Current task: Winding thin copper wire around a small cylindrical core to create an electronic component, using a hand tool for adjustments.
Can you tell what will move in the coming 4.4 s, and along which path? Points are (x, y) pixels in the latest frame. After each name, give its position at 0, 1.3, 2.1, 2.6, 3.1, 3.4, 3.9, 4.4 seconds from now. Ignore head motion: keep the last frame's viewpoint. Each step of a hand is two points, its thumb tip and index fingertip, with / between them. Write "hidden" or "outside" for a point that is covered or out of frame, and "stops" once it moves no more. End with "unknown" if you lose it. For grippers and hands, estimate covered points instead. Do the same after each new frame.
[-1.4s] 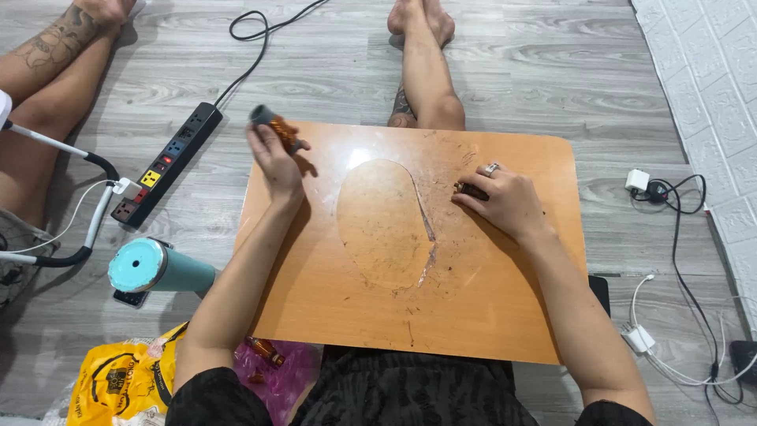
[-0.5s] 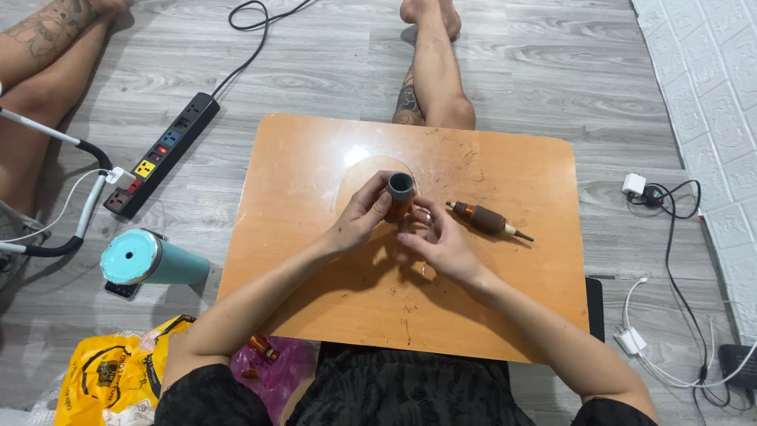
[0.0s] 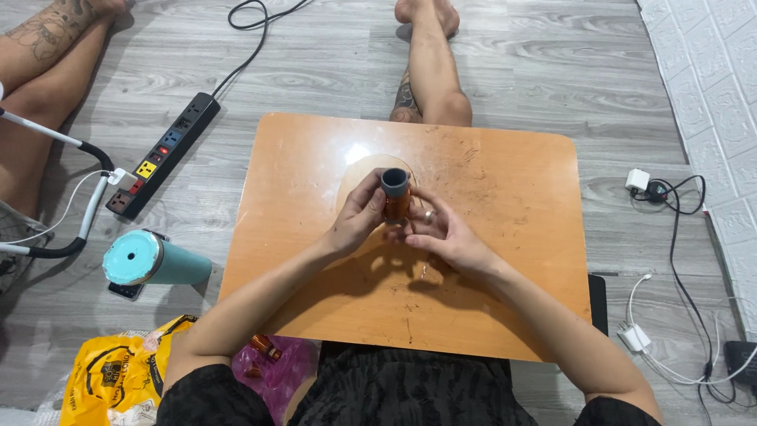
grey plastic tube wound with copper wire: (396, 195) (410, 210) (433, 252) (402, 196) (392, 176) (412, 200) (422, 242) (426, 248)
left hand: (381, 186)/(405, 173) (418, 224)/(424, 194) (436, 273)/(452, 243) (414, 205)/(412, 174) (409, 192)/(409, 162) (426, 217)/(436, 194) (424, 258)/(441, 223) (422, 255)/(436, 241)
right hand: (405, 251)/(407, 187) (423, 224)/(418, 228) (434, 203)/(427, 199) (426, 216)/(425, 215) (437, 214)/(425, 216) (424, 226)/(418, 227) (429, 204)/(423, 207) (432, 198)/(428, 198)

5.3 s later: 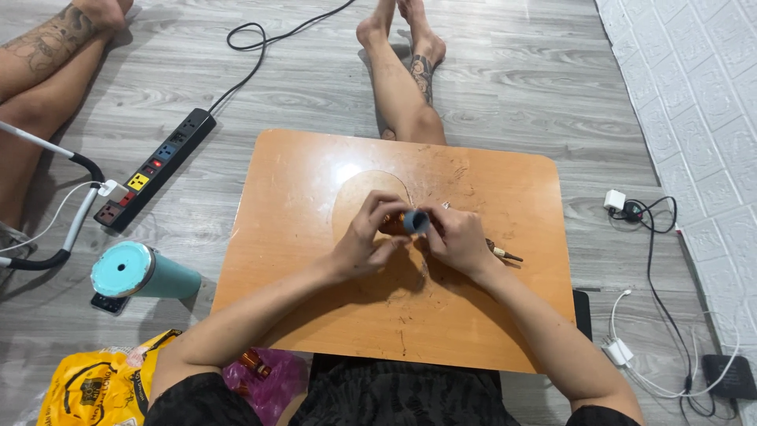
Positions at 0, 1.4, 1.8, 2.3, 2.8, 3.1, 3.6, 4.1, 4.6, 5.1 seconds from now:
grey plastic tube wound with copper wire: (405, 221) (400, 229) (408, 244) (412, 238) (396, 210) (386, 206) (397, 209) (401, 240) (414, 244) (397, 215)
brown motor armature with metal shaft: (484, 245) (484, 245) (484, 245) (484, 245) (484, 245) (484, 245) (484, 245) (447, 187) (444, 186) (433, 188)
left hand: (416, 239)/(416, 207) (402, 245)/(406, 216) (402, 263)/(421, 223) (413, 251)/(426, 226) (414, 227)/(402, 190) (406, 216)/(385, 189) (403, 225)/(403, 189) (409, 255)/(412, 235) (415, 261)/(432, 236) (409, 233)/(408, 196)
right hand: (423, 218)/(421, 213) (414, 229)/(416, 224) (422, 222)/(426, 220) (425, 220)/(418, 219) (417, 222)/(418, 225) (420, 216)/(414, 215) (416, 224)/(414, 224) (415, 233)/(409, 232) (422, 220)/(421, 221) (417, 234)/(418, 238)

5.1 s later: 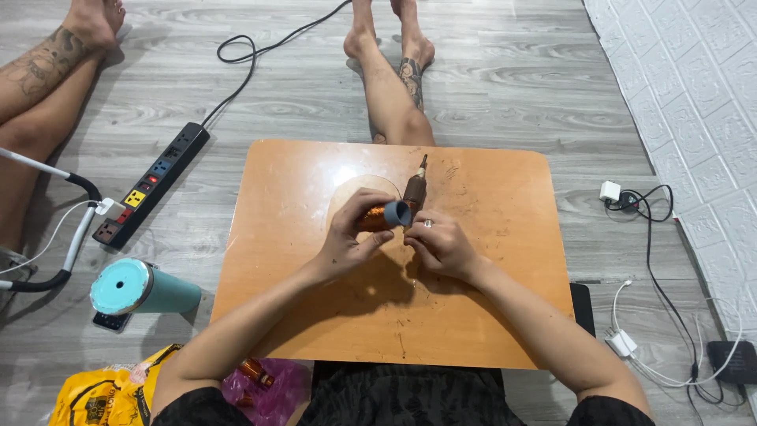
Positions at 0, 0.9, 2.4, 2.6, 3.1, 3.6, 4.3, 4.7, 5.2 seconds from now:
grey plastic tube wound with copper wire: (386, 217) (404, 233) (406, 233) (399, 223) (398, 222) (404, 233) (399, 220) (413, 237) (391, 210)
brown motor armature with metal shaft: (415, 189) (413, 192) (410, 191) (402, 192) (394, 192) (381, 245) (374, 273) stops
left hand: (399, 235)/(396, 198) (405, 243)/(412, 211) (403, 247)/(417, 219) (402, 237)/(408, 203) (406, 236)/(403, 196) (406, 248)/(415, 212) (402, 232)/(408, 198) (403, 247)/(424, 222) (398, 221)/(397, 185)
right hand: (406, 235)/(409, 240) (421, 235)/(412, 234) (416, 221)/(412, 220) (407, 225)/(404, 224) (405, 232)/(404, 229) (416, 205)/(414, 203) (423, 201)/(423, 202) (434, 193)/(431, 194) (411, 216)/(411, 215)

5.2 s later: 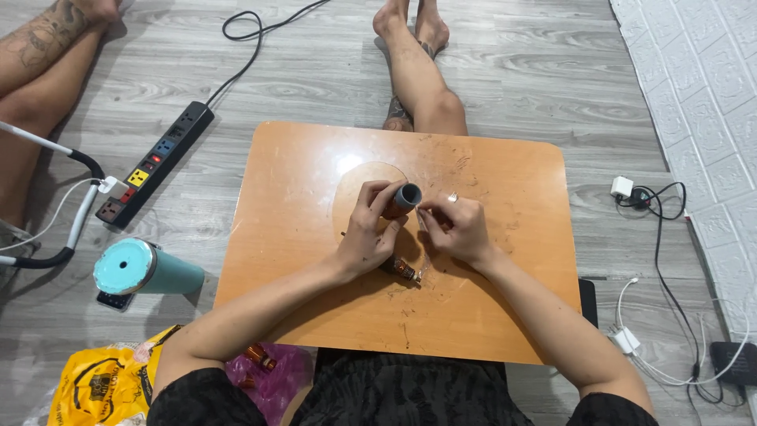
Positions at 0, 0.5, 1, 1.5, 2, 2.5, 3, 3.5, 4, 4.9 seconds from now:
grey plastic tube wound with copper wire: (400, 202) (396, 192) (409, 219) (408, 215) (404, 202) (405, 205) (394, 189) (404, 208) (410, 228) (401, 209)
brown motor armature with metal shaft: (389, 263) (389, 263) (389, 263) (389, 263) (389, 263) (389, 263) (389, 263) (381, 278) (398, 320) (414, 368)
left hand: (406, 213)/(407, 176) (399, 208)/(397, 175) (402, 229)/(416, 195) (403, 227)/(414, 198) (406, 214)/(415, 183) (409, 219)/(414, 187) (395, 200)/(399, 181) (404, 237)/(413, 193) (407, 230)/(431, 205) (404, 220)/(411, 189)
right hand: (420, 208)/(420, 208) (424, 217)/(418, 216) (421, 205)/(415, 202) (420, 208)/(414, 199) (418, 208)/(408, 207) (417, 214)/(410, 227) (416, 220)/(407, 215) (421, 209)/(415, 210) (422, 209)/(425, 208) (421, 205)/(417, 199)

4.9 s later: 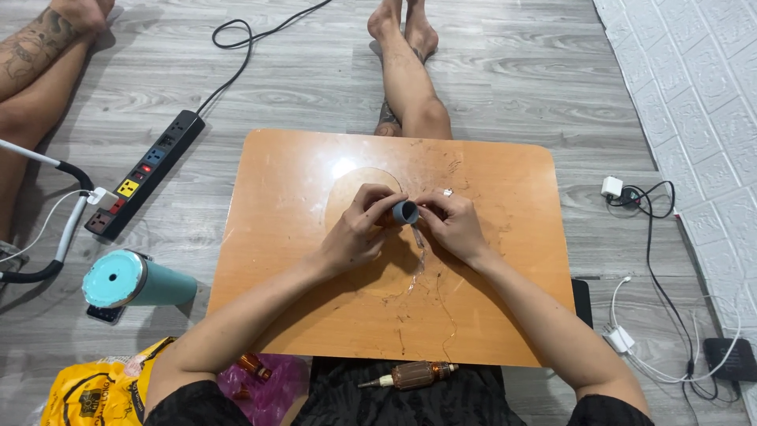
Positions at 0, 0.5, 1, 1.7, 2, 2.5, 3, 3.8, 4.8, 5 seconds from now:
grey plastic tube wound with copper wire: (396, 214) (378, 195) (384, 198) (349, 180) (344, 178) (367, 186) (393, 198) stops
brown motor armature with metal shaft: (412, 375) (412, 375) (402, 380) (448, 197) (452, 195) (452, 194) (439, 204) stops
left hand: (399, 226)/(406, 195) (394, 210)/(388, 178) (395, 217)/(390, 183) (367, 185)/(350, 164) (362, 181)/(344, 161) (386, 195)/(377, 170) (404, 213)/(399, 183) (409, 216)/(405, 187) (404, 207)/(394, 181) (408, 207)/(396, 181)
right hand: (416, 210)/(411, 204) (402, 252)/(421, 250) (429, 384)/(412, 366) (455, 222)/(458, 192) (457, 218)/(459, 193) (455, 201)/(445, 181) (412, 224)/(412, 204) (409, 219)/(411, 213) (418, 211)/(414, 212) (421, 216)/(414, 219)

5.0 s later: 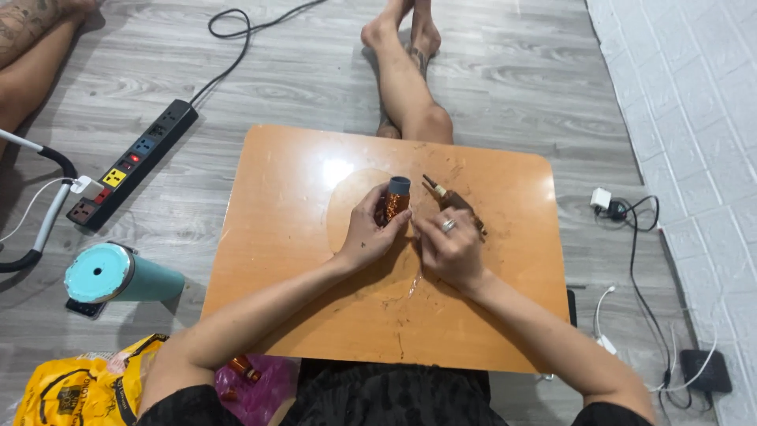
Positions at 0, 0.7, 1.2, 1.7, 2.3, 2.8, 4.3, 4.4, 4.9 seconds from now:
grey plastic tube wound with copper wire: (396, 201) (399, 208) (398, 207) (401, 206) (399, 205) (403, 213) (415, 234) (418, 238) (407, 219)
left hand: (410, 213)/(399, 185) (416, 219)/(403, 184) (414, 217)/(403, 185) (415, 216)/(403, 184) (414, 213)/(404, 182) (418, 226)/(409, 192) (409, 246)/(421, 219) (413, 251)/(424, 219) (412, 231)/(412, 198)
right hand: (423, 222)/(416, 224) (422, 230)/(414, 232) (425, 226)/(421, 226) (424, 229)/(420, 228) (423, 229)/(421, 229) (427, 226)/(421, 226) (436, 218)/(423, 216) (441, 213)/(432, 211) (419, 225)/(411, 224)

